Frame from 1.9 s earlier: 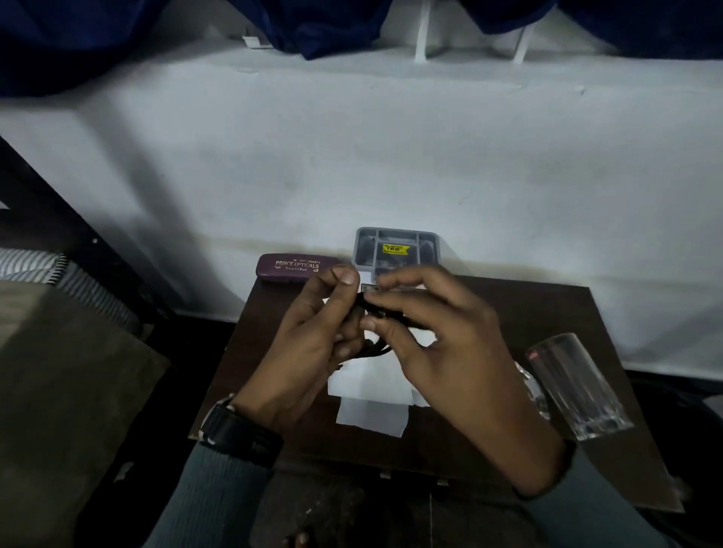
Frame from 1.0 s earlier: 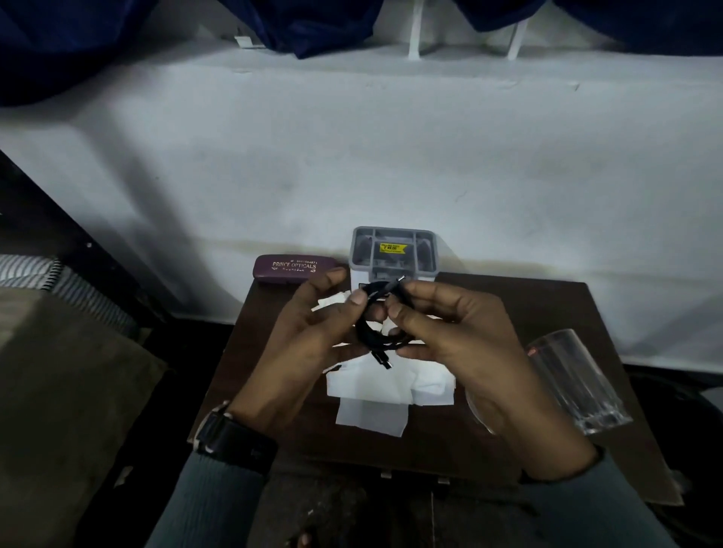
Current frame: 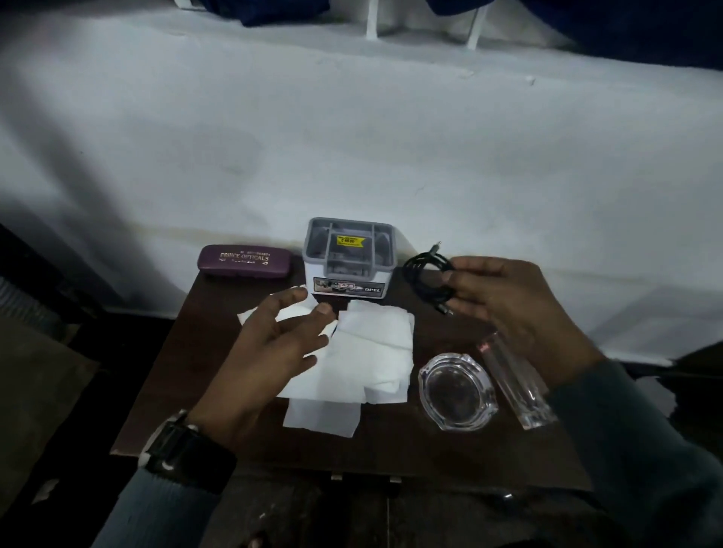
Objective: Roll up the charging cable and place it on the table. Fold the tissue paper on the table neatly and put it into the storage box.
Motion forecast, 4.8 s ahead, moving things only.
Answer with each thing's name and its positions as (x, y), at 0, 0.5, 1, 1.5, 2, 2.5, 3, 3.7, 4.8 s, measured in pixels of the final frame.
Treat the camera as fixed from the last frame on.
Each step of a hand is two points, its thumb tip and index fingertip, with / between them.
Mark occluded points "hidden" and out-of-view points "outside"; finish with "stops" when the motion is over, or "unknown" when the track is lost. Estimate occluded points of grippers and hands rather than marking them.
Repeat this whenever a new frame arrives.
black charging cable: (428, 279) (417, 280) (414, 281) (406, 284) stops
bunch of white tissues: (324, 390) (324, 390) (324, 390) (324, 390) (318, 388) (323, 390) (321, 401) (330, 417) (320, 418)
left hand: (328, 308)/(313, 289) (317, 314)/(308, 303) (312, 314)/(303, 302) (284, 339)/(274, 310) (293, 393)/(268, 353) (295, 378)/(282, 353) (272, 407)/(301, 368) (297, 411)/(293, 347) (294, 387)/(274, 369)
right hand: (444, 279)/(449, 269) (426, 281)/(432, 272) (426, 268)/(430, 277) (430, 277)/(433, 273) (321, 382)/(329, 339) (330, 389)/(328, 349) (327, 407)/(330, 387) (356, 397)/(345, 382) (314, 445)/(319, 418)

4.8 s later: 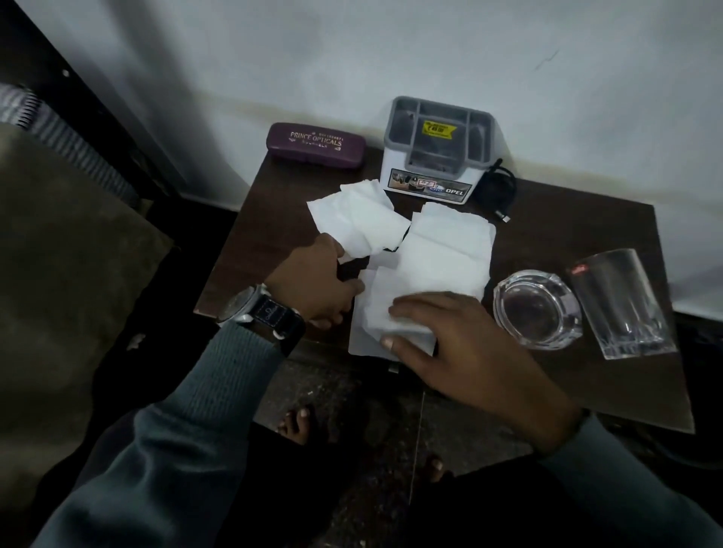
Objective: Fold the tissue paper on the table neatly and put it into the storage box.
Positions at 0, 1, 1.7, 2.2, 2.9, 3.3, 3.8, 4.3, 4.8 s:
bunch of white tissues: (387, 313) (391, 322) (388, 307) (394, 302) (398, 295) (387, 246) (409, 274) (416, 269) (435, 225)
left hand: (362, 280)/(343, 261) (378, 292)/(344, 250) (359, 265)/(339, 243) (391, 291)/(351, 249) (410, 279)/(363, 233) (385, 222)/(379, 186) (406, 246)/(380, 202) (422, 245)/(401, 223) (402, 232)/(410, 226)
right hand: (386, 334)/(388, 312) (429, 312)/(425, 305) (405, 283)/(410, 273) (421, 262)/(427, 263) (424, 265)/(434, 258) (454, 226)/(466, 206) (420, 255)/(416, 231) (449, 216)/(434, 221) (451, 233)/(461, 207)

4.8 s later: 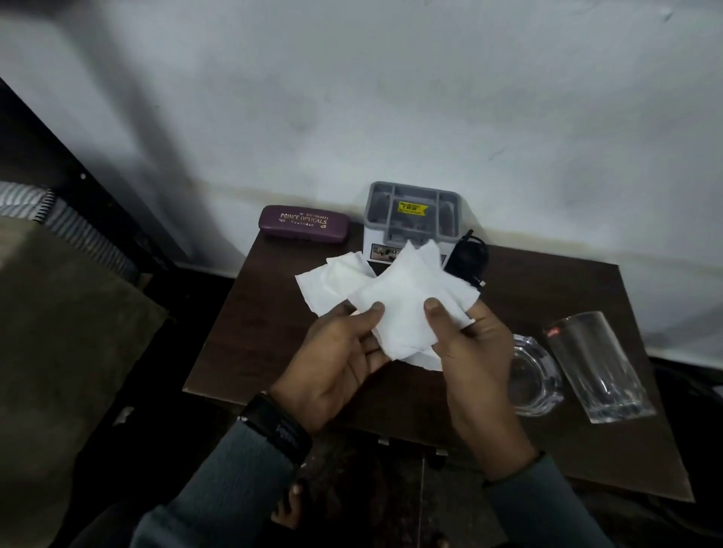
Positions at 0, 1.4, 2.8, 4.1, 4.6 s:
bunch of white tissues: (410, 299) (492, 177) (454, 209) stops
bunch of white tissues: (426, 318) (426, 318) (426, 318) (388, 330) (372, 276)
left hand: (380, 307)/(389, 298) (371, 284)/(345, 253) (336, 266)/(311, 250) (337, 270)/(327, 260) (356, 250)/(387, 267)
right hand: (426, 305)/(431, 284) (494, 181)/(537, 152) (462, 209)/(502, 191) (416, 323)/(412, 322) (421, 279)/(409, 263)

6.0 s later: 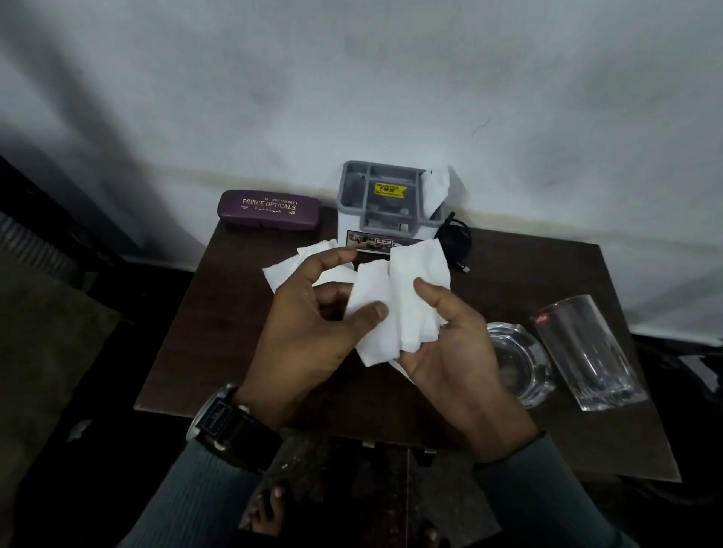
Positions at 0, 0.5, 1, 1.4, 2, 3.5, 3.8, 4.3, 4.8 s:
bunch of white tissues: (399, 301) (380, 300) (363, 300) (366, 298) (368, 292) (393, 296) (385, 290) (382, 294) (349, 299)
left hand: (383, 308)/(361, 253) (352, 286)/(325, 257) (377, 279)/(337, 258) (343, 291)/(325, 259) (321, 266)/(334, 257) (346, 282)/(322, 255) (321, 276)/(329, 262) (306, 257)/(357, 257) (335, 281)/(308, 257)
right hand: (412, 286)/(384, 273) (435, 276)/(400, 268) (389, 284)/(356, 280) (433, 274)/(402, 264) (423, 273)/(412, 270) (416, 290)/(434, 257) (408, 281)/(419, 248) (407, 282)/(425, 249) (444, 271)/(431, 264)

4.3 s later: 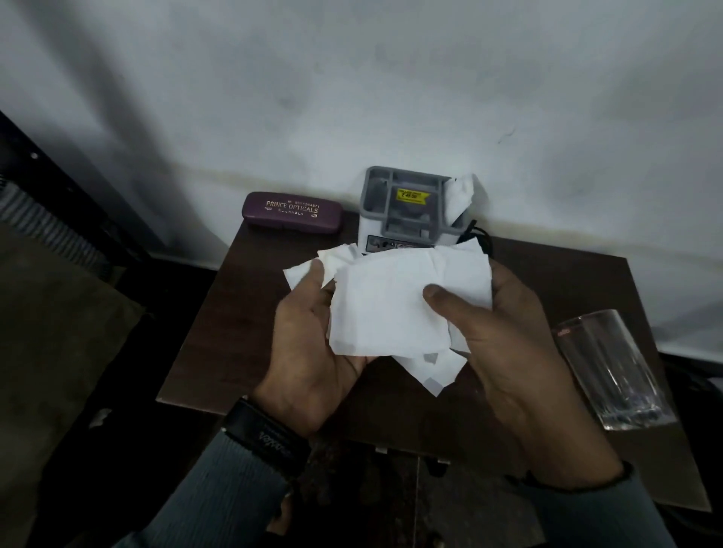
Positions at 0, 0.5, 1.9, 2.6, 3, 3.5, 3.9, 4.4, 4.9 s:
bunch of white tissues: (404, 301) (370, 304) (392, 299) (407, 315) (414, 320) (415, 295) (407, 300) (415, 275) (431, 121)
left hand: (329, 260)/(378, 262) (355, 285)/(330, 260) (375, 275)/(360, 247) (381, 286)/(355, 261) (347, 267)/(362, 257) (405, 297)/(349, 255) (398, 287)/(349, 252) (391, 290)/(351, 235) (361, 265)/(332, 246)
right hand: (429, 289)/(448, 257) (466, 280)/(453, 272) (415, 307)/(410, 286) (424, 287)/(421, 279) (400, 308)/(396, 300) (414, 296)/(412, 266) (426, 289)/(413, 238) (414, 268)/(396, 204) (429, 125)/(405, 80)

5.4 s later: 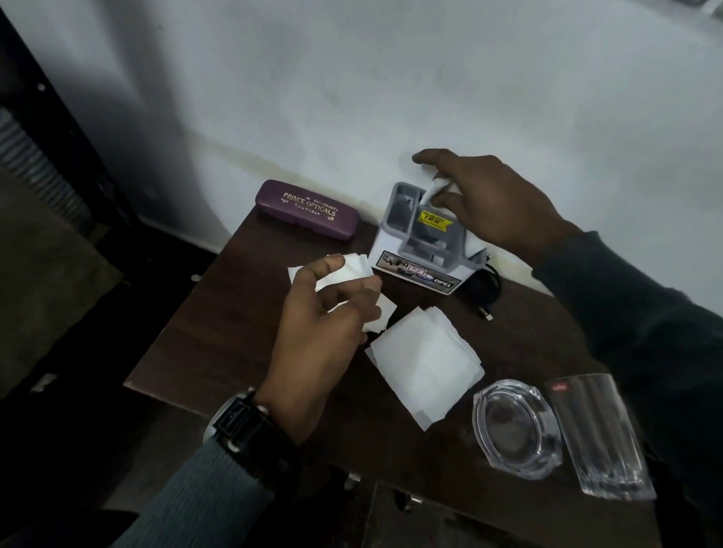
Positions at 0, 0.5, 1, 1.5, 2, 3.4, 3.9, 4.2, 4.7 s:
bunch of white tissues: (436, 185) (450, 204) stops
square stack of white tissues: (425, 365) (425, 365) (429, 370) (481, 382) (419, 317) (439, 336) (439, 332) (456, 332) (460, 357)
left hand: (380, 283)/(352, 258) (324, 263)/(299, 241) (362, 279)/(338, 257) (375, 262)/(420, 291) (374, 263)/(413, 264) (410, 313)/(437, 297) (423, 318)/(438, 294) (411, 318)/(413, 281) (388, 268)/(407, 292)
right hand: (444, 198)/(420, 158) (451, 316)/(475, 328) (424, 353)/(436, 337) (460, 356)/(433, 269) (550, 258)/(497, 251) (465, 308)/(460, 280) (458, 312)/(469, 273) (456, 332)/(470, 302) (483, 379)/(472, 355)

